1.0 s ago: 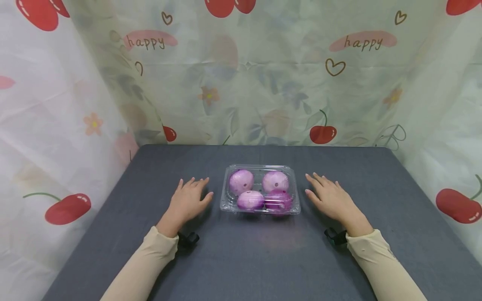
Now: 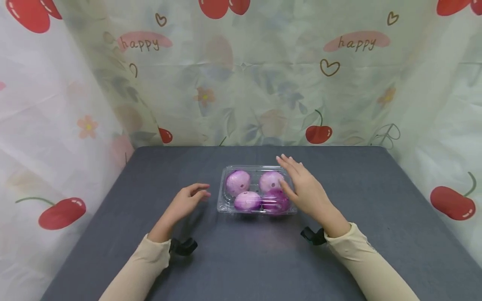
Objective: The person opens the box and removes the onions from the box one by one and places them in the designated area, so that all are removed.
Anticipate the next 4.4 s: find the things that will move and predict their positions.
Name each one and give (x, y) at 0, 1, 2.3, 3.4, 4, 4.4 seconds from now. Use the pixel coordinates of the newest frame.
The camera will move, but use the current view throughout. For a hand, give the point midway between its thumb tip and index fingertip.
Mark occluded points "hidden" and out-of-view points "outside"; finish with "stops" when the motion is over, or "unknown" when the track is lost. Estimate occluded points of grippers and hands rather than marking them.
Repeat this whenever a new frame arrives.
left hand: (209, 187) (217, 200) (221, 207) stops
right hand: (277, 170) (225, 196) (220, 203) stops

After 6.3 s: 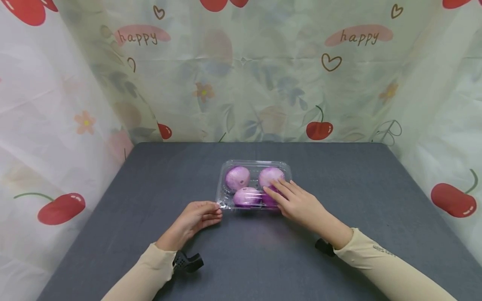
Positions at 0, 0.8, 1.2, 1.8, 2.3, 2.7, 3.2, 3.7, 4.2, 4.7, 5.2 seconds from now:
right hand: (272, 196) (275, 183) (273, 176) (276, 135) (281, 134) (281, 155) (280, 159) (281, 159) (286, 145) (277, 152) (267, 178)

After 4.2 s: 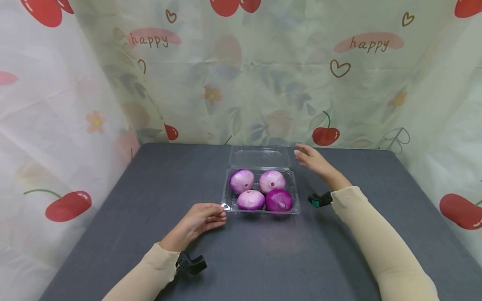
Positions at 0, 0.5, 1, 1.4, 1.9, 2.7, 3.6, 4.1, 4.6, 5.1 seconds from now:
dark magenta onion: (279, 201) (279, 201) (279, 201) (279, 201) (279, 200) (281, 190) (301, 165) (306, 166) (310, 168) (310, 170)
right hand: (293, 149) (283, 156) (272, 181) (271, 190) (273, 198) (278, 187) (297, 165) (300, 164) (304, 161) (305, 163)

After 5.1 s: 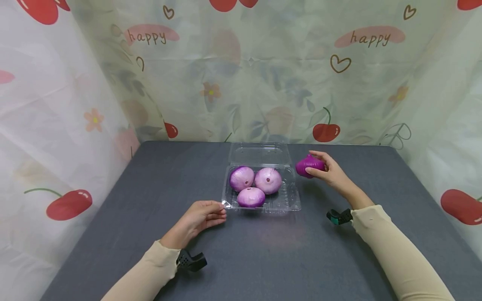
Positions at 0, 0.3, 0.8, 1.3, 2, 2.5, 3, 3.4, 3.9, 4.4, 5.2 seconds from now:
right hand: (305, 160) (306, 161) (312, 160) (311, 164) (308, 167) (308, 167) (308, 167) (308, 167) (307, 167) (308, 166) (304, 141)

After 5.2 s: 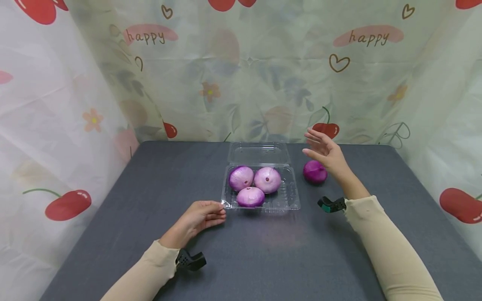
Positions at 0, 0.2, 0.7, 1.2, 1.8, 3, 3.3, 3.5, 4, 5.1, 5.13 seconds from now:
purple onion with pale top: (267, 180) (267, 180) (267, 180) (268, 181) (268, 180) (268, 174) (275, 165) (280, 161) (288, 158) (323, 149) (325, 149)
right hand: (303, 141) (293, 144) (267, 165) (262, 175) (264, 182) (266, 174) (271, 165) (276, 162) (287, 158) (319, 147) (321, 147)

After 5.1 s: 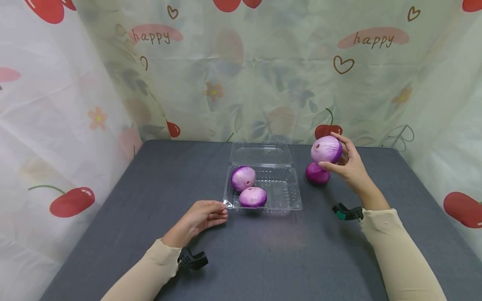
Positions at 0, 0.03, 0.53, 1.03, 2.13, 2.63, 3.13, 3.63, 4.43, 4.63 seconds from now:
purple onion with pale top: (326, 150) (328, 151) (339, 153) (344, 155) (345, 168) (342, 173) stops
right hand: (323, 148) (324, 149) (332, 150) (336, 152) (337, 166) (333, 171) stops

